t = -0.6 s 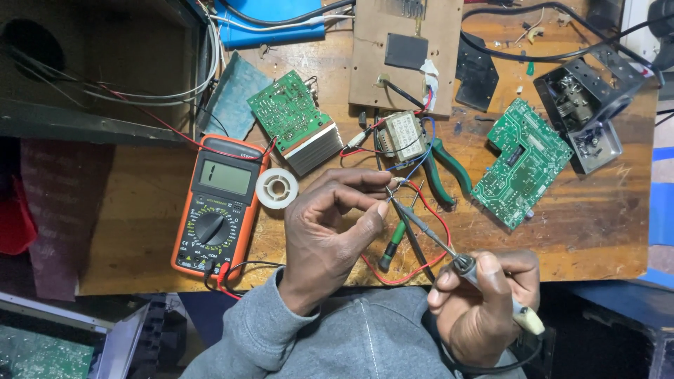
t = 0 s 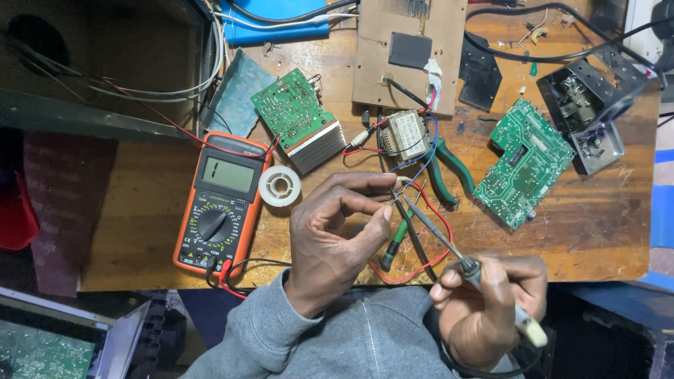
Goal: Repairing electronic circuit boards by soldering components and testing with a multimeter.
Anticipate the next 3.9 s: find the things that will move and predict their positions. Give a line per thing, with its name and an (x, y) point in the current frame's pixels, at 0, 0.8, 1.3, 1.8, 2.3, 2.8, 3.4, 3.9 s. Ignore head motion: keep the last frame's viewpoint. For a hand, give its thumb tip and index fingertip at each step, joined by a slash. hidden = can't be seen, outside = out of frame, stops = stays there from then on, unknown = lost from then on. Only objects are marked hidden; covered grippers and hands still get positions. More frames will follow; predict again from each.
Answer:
soldering iron with grey handle: (471, 271) (456, 278) (457, 276) (458, 274) (461, 273) (624, 233) (632, 147) hidden
thin blue wire: (423, 166) (420, 166) (420, 166) (421, 165) (421, 164) (414, 158) (400, 163) (400, 175)
left hand: (390, 208)/(387, 214) (386, 206)/(385, 213) (386, 208)/(384, 216) (387, 207)/(385, 217) (388, 206)/(386, 216) (381, 199)/(379, 208) (362, 213)/(360, 222) (347, 237)/(350, 239)
right hand: (494, 266)/(497, 274) (455, 286)/(474, 276) (462, 286)/(475, 271) (463, 285)/(478, 272) (469, 282)/(480, 268) (645, 240)/(655, 255) (624, 139)/(645, 138) unknown

